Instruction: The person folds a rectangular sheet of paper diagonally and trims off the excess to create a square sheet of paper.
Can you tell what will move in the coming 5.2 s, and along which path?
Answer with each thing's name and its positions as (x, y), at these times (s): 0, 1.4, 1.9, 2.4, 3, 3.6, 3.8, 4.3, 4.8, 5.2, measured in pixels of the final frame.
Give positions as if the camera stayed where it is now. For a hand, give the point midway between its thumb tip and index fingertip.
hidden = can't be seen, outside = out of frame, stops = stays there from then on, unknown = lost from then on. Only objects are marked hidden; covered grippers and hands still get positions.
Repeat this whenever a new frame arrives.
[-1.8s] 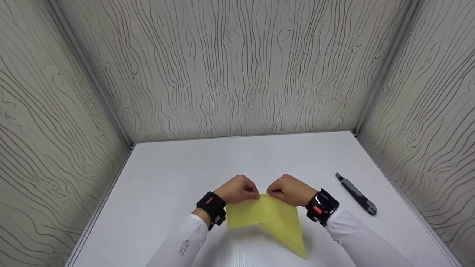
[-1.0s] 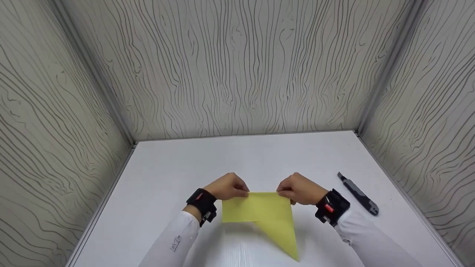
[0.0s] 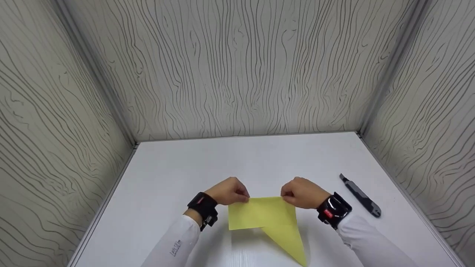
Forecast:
yellow sheet of paper: (270, 220) (268, 217) (261, 217) (261, 216) (268, 211) stops
left hand: (253, 206) (245, 192) (245, 184) (244, 178) (272, 218) (273, 227) (274, 227) (273, 227) (273, 227) (266, 228)
right hand: (289, 205) (287, 211) (287, 219) (288, 221) (291, 220) (292, 226) (292, 227) (285, 218) stops

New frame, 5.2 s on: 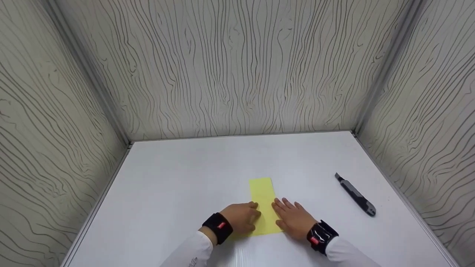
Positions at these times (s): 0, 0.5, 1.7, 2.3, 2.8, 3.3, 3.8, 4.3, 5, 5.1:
yellow sheet of paper: (263, 208) (262, 207) (258, 203) (258, 204) (256, 202) (256, 199) stops
black and gray utility knife: (355, 195) (355, 195) (354, 192) (344, 192) (325, 195) (307, 206) (288, 224) (290, 223) (297, 218) (297, 218)
left hand: (262, 229) (258, 229) (259, 224) (258, 227) (255, 225) (252, 228) (254, 226) (254, 225) (262, 217) (263, 220)
right hand: (280, 219) (306, 198) (358, 200) (350, 202) (331, 204) (309, 216) (290, 233) (293, 234) (299, 229) (300, 228)

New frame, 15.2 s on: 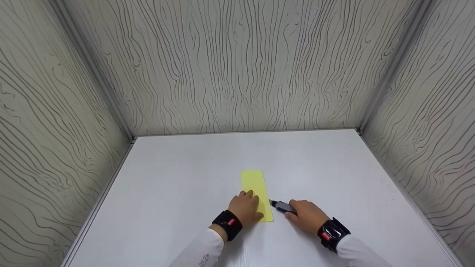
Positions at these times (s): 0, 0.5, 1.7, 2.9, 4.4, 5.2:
black and gray utility knife: (289, 208) (289, 207) (288, 205) (285, 199) (285, 205) (286, 205)
right hand: (293, 220) (293, 219) (292, 216) (289, 211) (290, 215) (289, 216)

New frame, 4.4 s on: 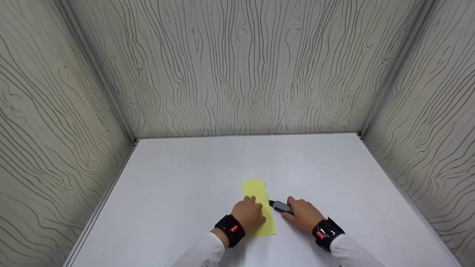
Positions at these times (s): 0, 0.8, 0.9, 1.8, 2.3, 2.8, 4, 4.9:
yellow sheet of paper: (258, 208) (258, 208) (258, 208) (257, 208) (258, 208) (258, 208) (257, 211) (257, 220)

